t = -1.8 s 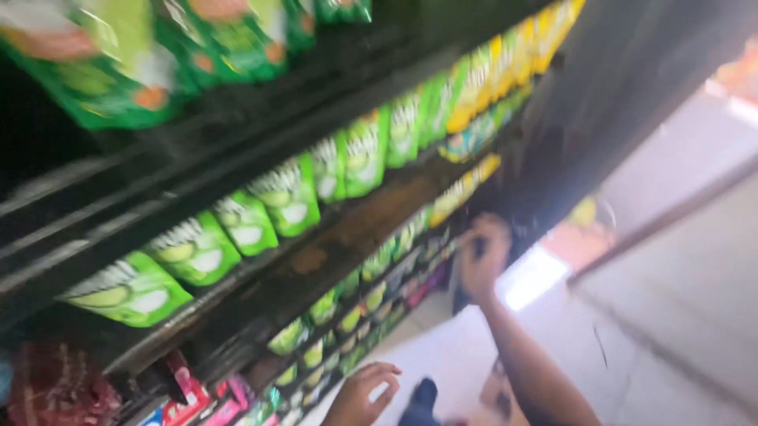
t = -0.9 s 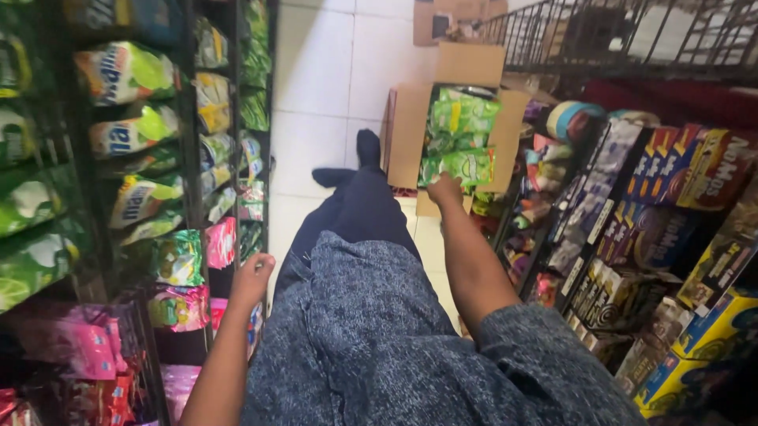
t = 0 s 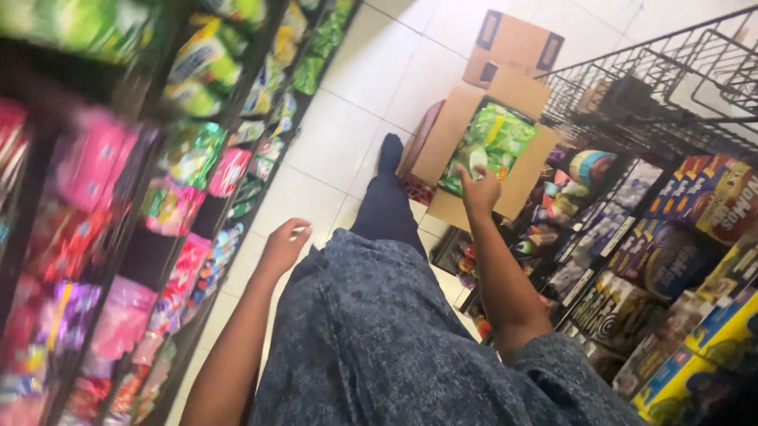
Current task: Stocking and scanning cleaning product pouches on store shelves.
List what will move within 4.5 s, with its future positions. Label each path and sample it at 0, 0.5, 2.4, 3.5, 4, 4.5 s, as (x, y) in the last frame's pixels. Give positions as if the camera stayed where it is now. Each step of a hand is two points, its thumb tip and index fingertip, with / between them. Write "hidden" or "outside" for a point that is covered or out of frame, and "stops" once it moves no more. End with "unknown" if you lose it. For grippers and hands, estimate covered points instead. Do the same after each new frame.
green Ekonomi dish soap pouch: (476, 163) (269, 252) (146, 370) (157, 348) (174, 344) (171, 373)
left hand: (309, 232)/(307, 227) (307, 286)/(316, 261) (159, 378)/(147, 348) (182, 353)/(168, 331) (173, 356)/(178, 325) (172, 394)/(175, 354)
right hand: (457, 170)/(475, 171) (297, 247)/(305, 239) unknown

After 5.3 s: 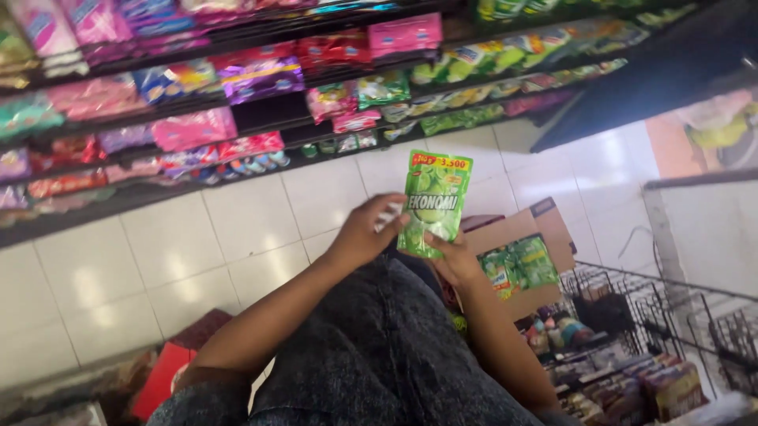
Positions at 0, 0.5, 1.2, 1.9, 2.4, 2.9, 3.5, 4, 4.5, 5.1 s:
green Ekonomi dish soap pouch: (434, 204) (462, 214) (646, 145) outside outside outside outside outside outside outside
left hand: (410, 224)/(412, 203) (441, 179)/(443, 188) (626, 142)/(634, 127) outside outside outside outside outside outside outside
right hand: (421, 236)/(421, 211) (467, 247)/(456, 223) (616, 159)/(618, 144) outside outside outside outside outside outside outside

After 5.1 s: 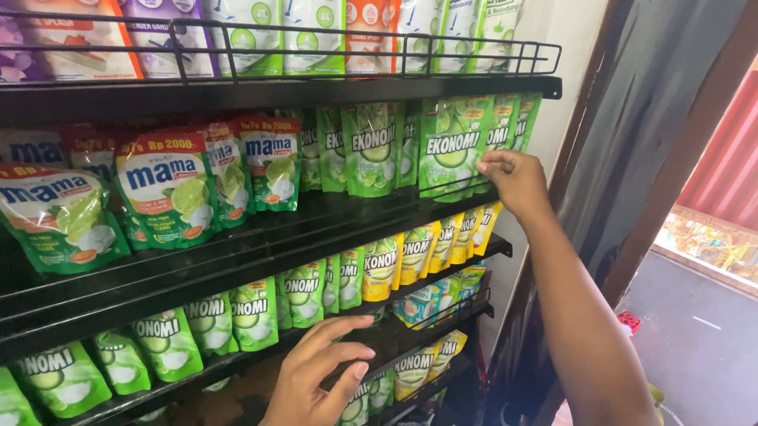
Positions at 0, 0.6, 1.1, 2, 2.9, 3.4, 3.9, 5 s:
left hand: (364, 368)/(366, 356) (358, 398)/(359, 385) outside outside outside outside outside outside
right hand: (479, 167)/(482, 159) (483, 172)/(491, 163) outside outside outside outside outside outside

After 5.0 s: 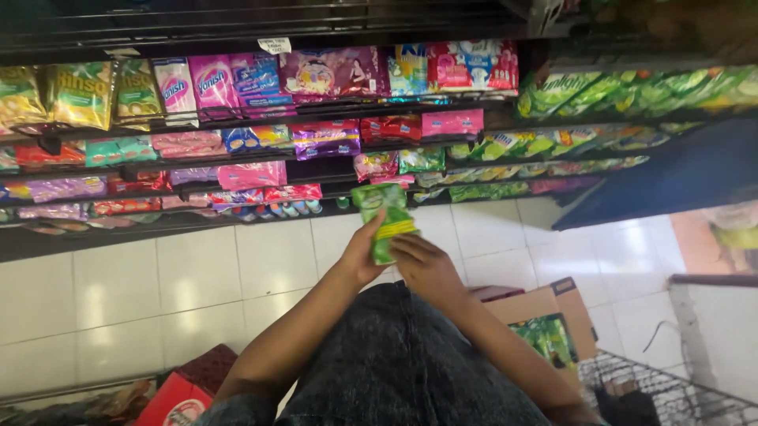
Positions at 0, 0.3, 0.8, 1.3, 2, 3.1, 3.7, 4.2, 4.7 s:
green Ekonomi dish soap pouch: (386, 220) (353, 230) (364, 227) (369, 201) (366, 203) (355, 207) (353, 208) (441, 232) (486, 250)
black handheld barcode scanner: (535, 14) (535, 14) (604, 5) (511, 214) (454, 250) outside outside stops
left hand: (376, 215)/(403, 219) (363, 241)/(369, 229) (375, 245)/(380, 228) (379, 233)/(380, 209) (366, 212)/(378, 201) (357, 219)/(370, 205) (365, 236)/(369, 213) (426, 261)/(418, 226) (466, 239)/(471, 244)
right hand: (405, 259)/(400, 246) (527, 100)/(552, 85) (578, 29)/outside (489, 230)/(493, 226) (452, 272)/(456, 270) outside (552, 75)/(555, 57) (429, 266)/(430, 245) (483, 277)/(475, 262)

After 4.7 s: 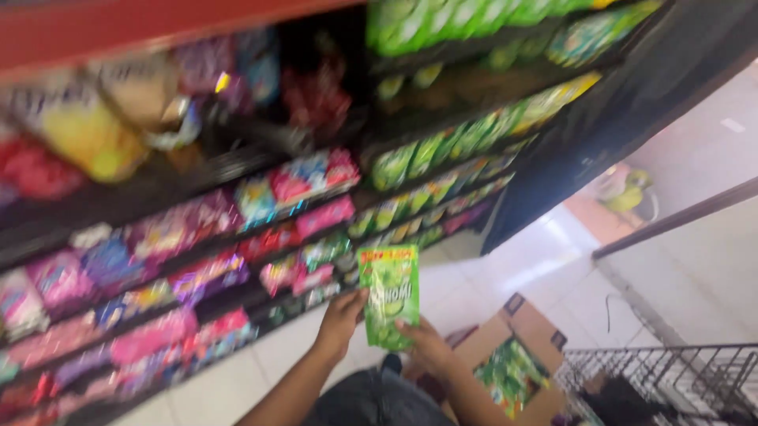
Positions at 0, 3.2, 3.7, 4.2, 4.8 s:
green Ekonomi dish soap pouch: (391, 296) outside outside outside hidden
right hand: (398, 322)/(390, 309) outside outside (502, 241)/(499, 243) (451, 336)/(452, 331)

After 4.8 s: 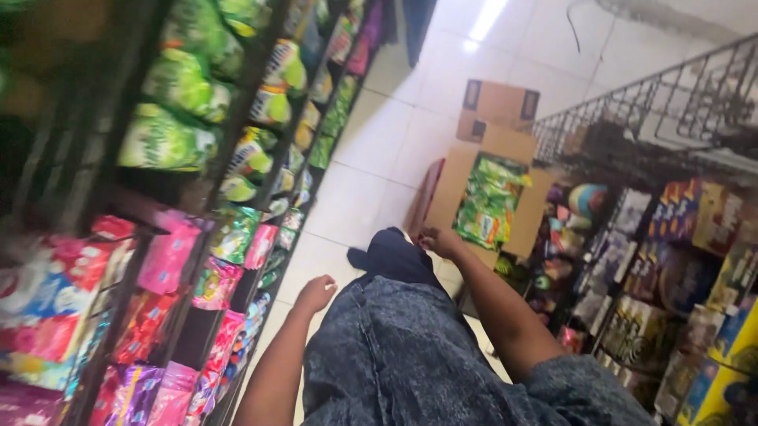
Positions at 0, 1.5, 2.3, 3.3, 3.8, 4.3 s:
green Ekonomi dish soap pouch: hidden (507, 173) hidden (347, 287) (259, 385) (229, 388)
left hand: (337, 282)/(334, 279) (386, 249)/(383, 249) (382, 256)/(378, 252) (324, 308)/(324, 286) (284, 364)/(252, 351) (249, 401)/(256, 371)
right hand: (424, 241)/(424, 232) (511, 156)/(516, 157) (509, 181)/(508, 181) (355, 259)/(357, 256) (241, 390)/(246, 394) outside

